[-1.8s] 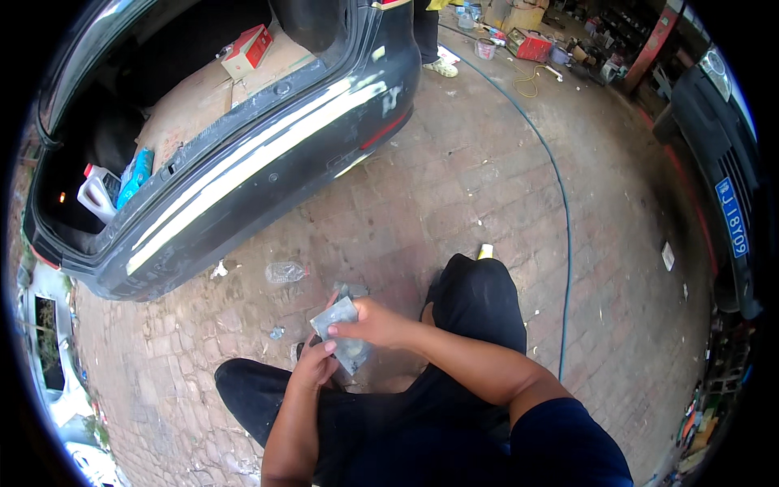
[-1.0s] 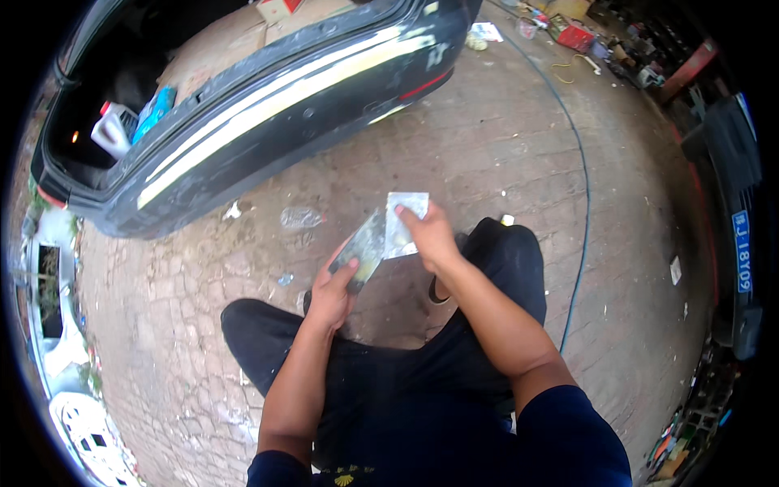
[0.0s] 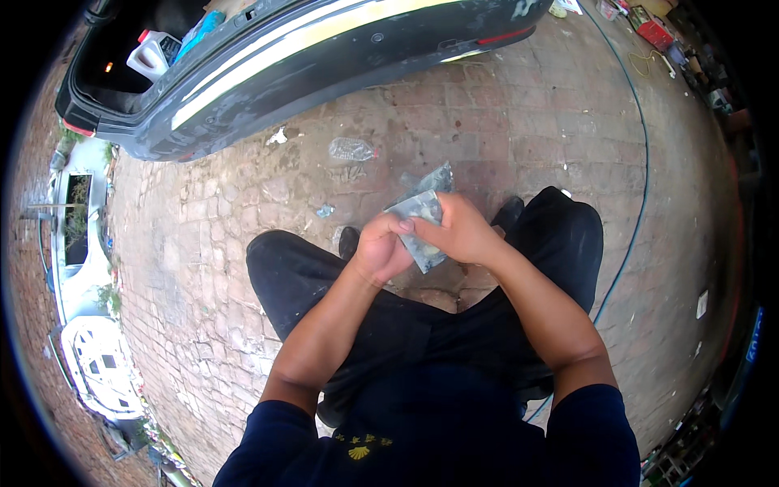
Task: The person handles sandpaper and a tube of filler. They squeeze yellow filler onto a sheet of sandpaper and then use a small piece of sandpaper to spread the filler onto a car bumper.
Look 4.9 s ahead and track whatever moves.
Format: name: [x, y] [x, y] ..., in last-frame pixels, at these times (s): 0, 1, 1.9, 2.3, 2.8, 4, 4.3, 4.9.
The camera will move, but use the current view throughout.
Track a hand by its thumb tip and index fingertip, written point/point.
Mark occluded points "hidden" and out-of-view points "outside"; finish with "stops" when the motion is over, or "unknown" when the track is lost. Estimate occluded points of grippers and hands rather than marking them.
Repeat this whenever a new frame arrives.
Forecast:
larger grey filler-stained sheet (scraper): [426, 192] [383, 169] [377, 175] [407, 189] [423, 186] [435, 187] [415, 205] [421, 196]
smaller grey filler-stained sheet (scraper): [420, 230] [449, 201] [471, 153] [453, 141] [388, 161] [401, 202] [391, 211] [397, 208]
left hand: [404, 225]/[436, 203] [358, 163]/[372, 167] [378, 170]/[387, 174] [381, 177]/[397, 161] [377, 170]/[390, 154] [386, 178]/[417, 171] [380, 171]/[415, 158] [377, 167]/[428, 160]
right hand: [411, 224]/[413, 216] [451, 189]/[456, 195] [485, 145]/[478, 137] [465, 159]/[458, 150] [441, 184]/[447, 183] [431, 191]/[433, 179] [413, 210]/[416, 195] [418, 200]/[420, 189]

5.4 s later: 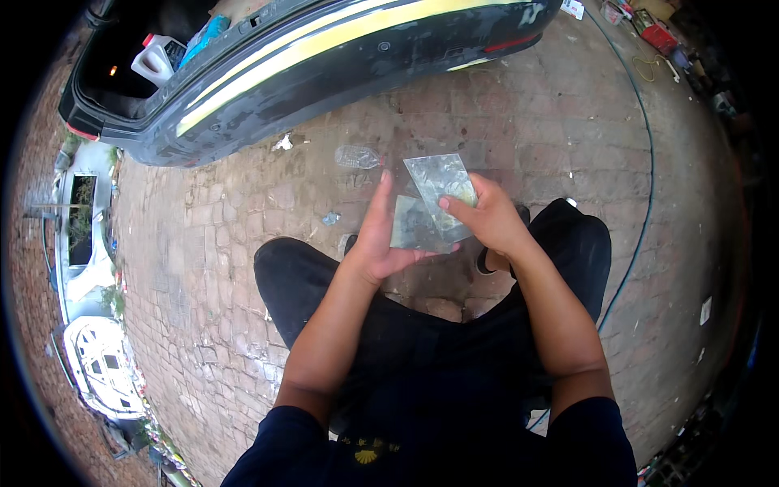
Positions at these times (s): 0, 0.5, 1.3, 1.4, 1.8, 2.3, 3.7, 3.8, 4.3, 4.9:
larger grey filler-stained sheet (scraper): [442, 194] [473, 172] [442, 175] [430, 182] [521, 192] [497, 217] [428, 217] [433, 217] [477, 190] [478, 184]
smaller grey filler-stained sheet (scraper): [415, 224] [410, 197] [397, 182] [383, 183] [459, 200] [460, 224] hidden hidden [420, 201] [449, 218]
left hand: [386, 170]/[446, 184] [412, 199]/[418, 190] [407, 201]/[409, 192] [392, 204]/[393, 193] [456, 205]/[453, 193] [468, 233]/[474, 217] [427, 246]/[439, 223] [433, 249]/[447, 216] [428, 193]/[428, 179] [447, 219]/[453, 200]
right hand: [444, 201]/[442, 190] [463, 173]/[463, 169] [435, 192]/[441, 178] [428, 204]/[435, 190] [518, 197]/[521, 193] [492, 234]/[496, 227] [423, 234]/[424, 228] [429, 235]/[425, 227] [470, 193]/[466, 180] [470, 187]/[468, 188]

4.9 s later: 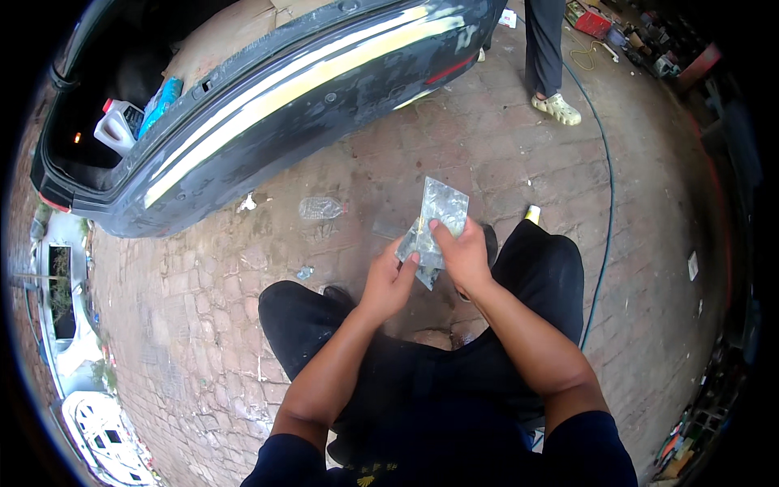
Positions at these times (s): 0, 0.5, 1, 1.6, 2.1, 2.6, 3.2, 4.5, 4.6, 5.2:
larger grey filler-stained sheet (scraper): [441, 217] [414, 238] [415, 237] [423, 242] [438, 221] [413, 243] [452, 210] [466, 206] [455, 212] [417, 238]
smaller grey filler-stained sheet (scraper): [419, 254] [408, 256] [396, 258] [391, 278] [392, 234] [407, 269] [431, 198] [444, 186] [429, 191] [493, 188]
left hand: [417, 256]/[419, 236] [418, 272]/[423, 254] [414, 265]/[418, 253] [403, 254]/[398, 255] [359, 221]/[382, 226] [412, 245]/[416, 235] [312, 232]/[322, 194] [327, 370]/[330, 330] [222, 275]/[205, 267] [399, 262]/[404, 252]
right hand: [433, 221]/[432, 222] [413, 247]/[411, 244] [415, 244]/[418, 241] [427, 242]/[427, 242] [444, 211]/[445, 202] [412, 239]/[410, 229] [456, 198]/[452, 189] [478, 191]/[471, 182] [483, 193]/[468, 187] [498, 192]/[495, 181]

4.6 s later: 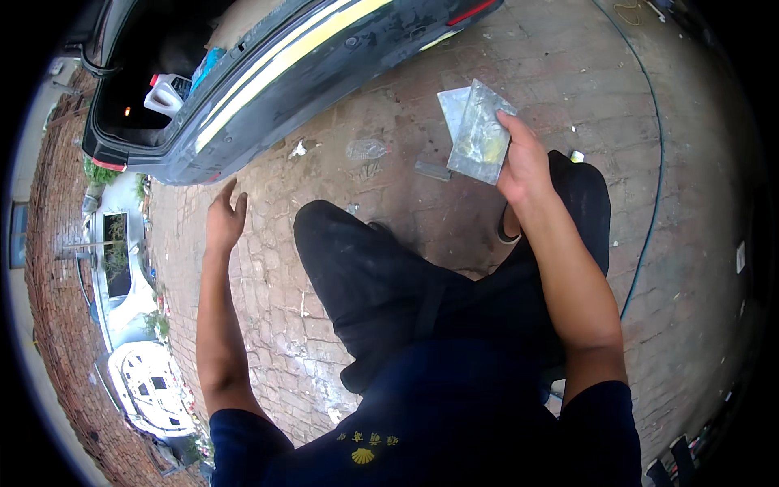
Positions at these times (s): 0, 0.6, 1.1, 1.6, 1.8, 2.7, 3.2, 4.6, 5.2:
larger grey filler-stained sheet (scraper): [482, 133] [441, 150] [428, 173] [422, 152] [417, 150] [412, 153] [427, 149] [430, 167] [345, 189]
smaller grey filler-stained sheet (scraper): [456, 112] [513, 106] [465, 162] [448, 183] [450, 182] [432, 146] [453, 119] [458, 146] [360, 161]
left hand: [271, 191]/[257, 187] [422, 171]/[429, 163] [404, 167]/[425, 158] [388, 155]/[413, 146] [383, 157]/[407, 147] [392, 144]/[413, 142] [396, 145]/[417, 140] [436, 188]/[431, 163] [347, 194]/[345, 178]
right hand: [507, 114]/[495, 110] [516, 108]/[516, 101] [468, 156]/[476, 142] [451, 170]/[458, 152] [455, 168]/[463, 145] [439, 151]/[451, 137] [437, 152]/[446, 136] [464, 141]/[471, 135] [530, 198]/[555, 169]

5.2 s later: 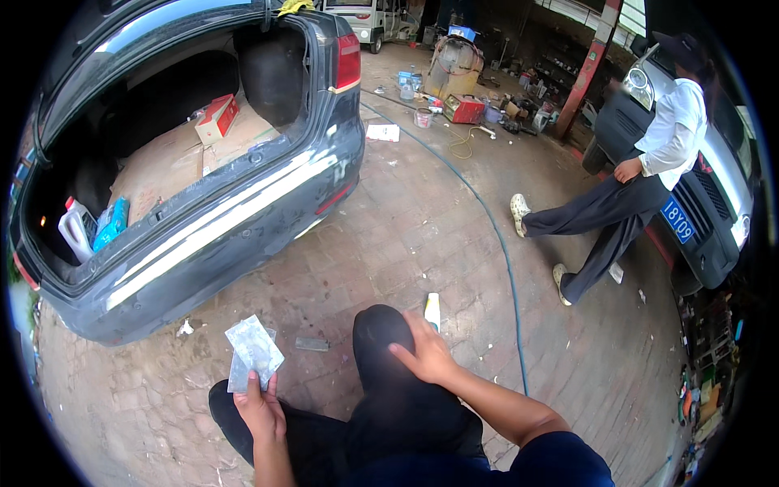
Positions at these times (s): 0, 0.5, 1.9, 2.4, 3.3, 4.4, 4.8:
larger grey filler-stained sheet (scraper): [247, 369] [236, 378] [342, 329] [386, 316] [221, 323] [224, 322] [253, 333]
smaller grey filler-stained sheet (scraper): [254, 345] [248, 351] [342, 380] [333, 387] [337, 424] [306, 352] [337, 330]
left hand: [251, 373]/[244, 360] [247, 382]/[243, 368] [321, 372]/[330, 361] [283, 363]/[289, 355] [214, 333]/[216, 330] [221, 330]/[220, 324] [247, 346]/[253, 344]
right hand: [395, 344]/[407, 316] [420, 347]/[426, 322] [358, 320]/[352, 324] [392, 301]/[389, 295] [338, 419]/[339, 406] [299, 343]/[298, 343] [328, 313]/[327, 312]

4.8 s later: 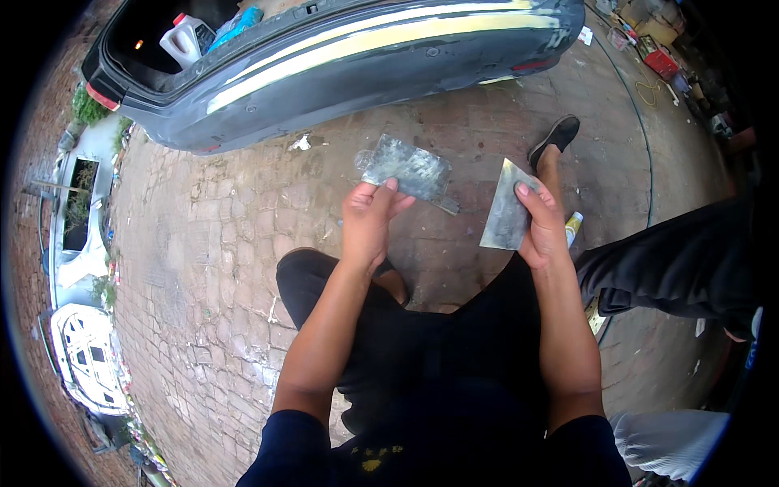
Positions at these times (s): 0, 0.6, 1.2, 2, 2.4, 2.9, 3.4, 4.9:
larger grey filler-stained sheet (scraper): [408, 168] [456, 271] [451, 279] [452, 255] [464, 247] [479, 234] [475, 278] [421, 284]
smaller grey filler-stained sheet (scraper): [510, 207] [503, 237] [488, 244] [497, 250] [498, 246] [501, 258] [503, 281] [416, 254]
left hand: [393, 182]/[401, 181] [454, 272]/[466, 246] [454, 279]/[460, 247] [431, 244]/[453, 233] [444, 256]/[450, 244] [477, 274]/[474, 273] [434, 225]/[448, 225] [432, 286]/[440, 275]
right hand: [517, 183]/[513, 181] [511, 217]/[512, 218] [484, 240]/[493, 232] [501, 235]/[498, 235] [509, 231]/[509, 229] [513, 241]/[507, 235] [505, 276]/[504, 270] [445, 269]/[453, 260]

